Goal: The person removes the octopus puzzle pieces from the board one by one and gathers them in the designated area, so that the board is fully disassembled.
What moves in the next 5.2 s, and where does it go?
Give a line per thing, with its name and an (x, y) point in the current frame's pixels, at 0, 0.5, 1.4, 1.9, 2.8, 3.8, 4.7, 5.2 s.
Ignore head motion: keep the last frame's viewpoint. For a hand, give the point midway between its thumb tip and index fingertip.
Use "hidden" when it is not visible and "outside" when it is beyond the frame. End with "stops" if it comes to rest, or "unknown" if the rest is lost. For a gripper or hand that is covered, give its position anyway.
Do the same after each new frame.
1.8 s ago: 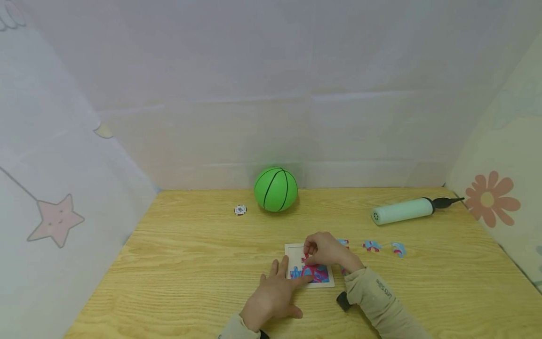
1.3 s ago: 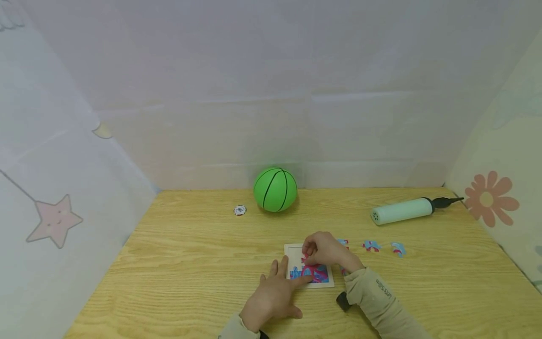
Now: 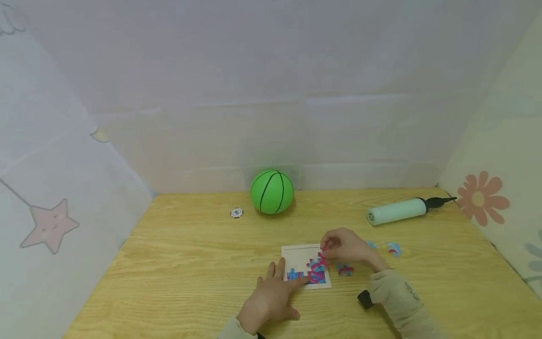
mostly red puzzle piece: (323, 260) (360, 266) (374, 270) stops
blue puzzle edge piece with red stripe: (317, 266) (317, 266) (317, 266) (317, 266) (317, 266) (317, 265) (326, 264) (359, 258)
right hand: (315, 253) (352, 255) (363, 261) (350, 258) (303, 254) (305, 260) (319, 257) (350, 251)

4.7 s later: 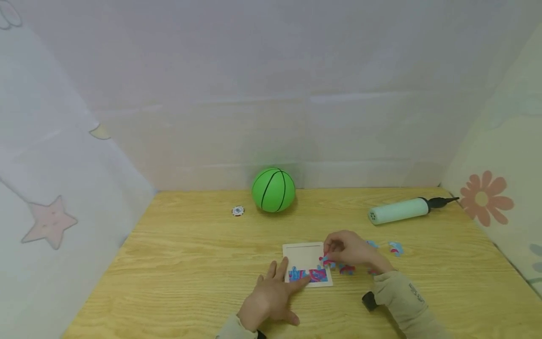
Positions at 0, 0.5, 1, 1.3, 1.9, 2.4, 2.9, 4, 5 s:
blue puzzle edge piece with red stripe: (327, 263) (360, 257) (395, 263) (403, 270) stops
right hand: (320, 256) (351, 250) (384, 255) (390, 263) (391, 264) (383, 259) (338, 253) (287, 268) (289, 261)

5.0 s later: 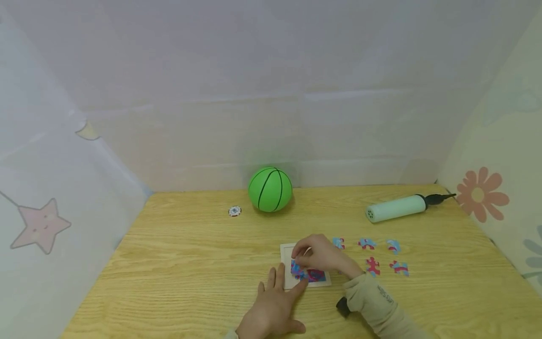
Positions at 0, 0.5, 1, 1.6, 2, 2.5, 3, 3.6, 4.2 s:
mostly blue puzzle corner piece: (297, 269) (312, 268) (330, 267) (351, 285) (354, 293) stops
purple and blue puzzle edge piece: (308, 276) (308, 276) (308, 276) (308, 276) (308, 276) (308, 276) (308, 276) (296, 275) (295, 275)
right hand: (287, 261) (304, 259) (322, 258) (341, 275) (342, 284) (340, 285) (328, 275) (291, 269) (289, 271)

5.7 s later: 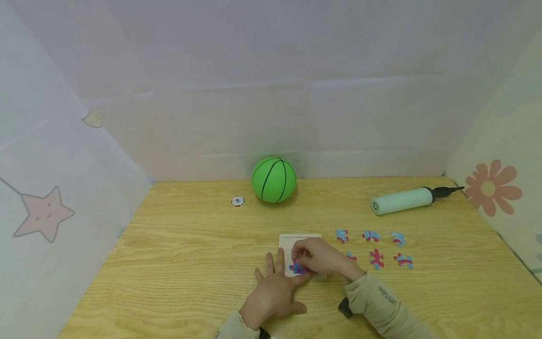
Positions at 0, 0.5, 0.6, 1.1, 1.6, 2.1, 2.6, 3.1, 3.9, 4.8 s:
purple and blue puzzle edge piece: (298, 267) (303, 257) (307, 255) (335, 254) (368, 270) (384, 285) stops
right hand: (291, 261) (293, 252) (298, 249) (325, 247) (359, 262) (371, 277) (369, 272) (337, 264) (304, 260) (306, 262)

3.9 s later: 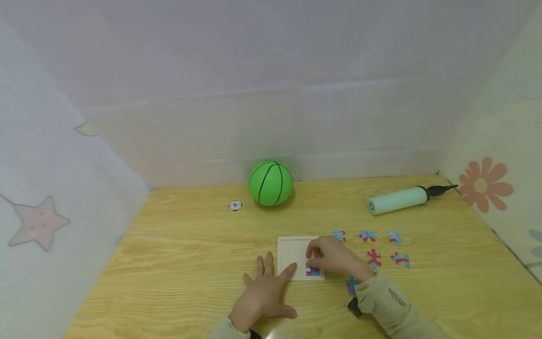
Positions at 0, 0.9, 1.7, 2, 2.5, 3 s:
magenta and blue puzzle corner piece: (313, 269) (312, 269) (312, 268) (318, 263) (361, 261) (398, 275)
right hand: (301, 261) (304, 263) (304, 259) (312, 255) (354, 251) (386, 263)

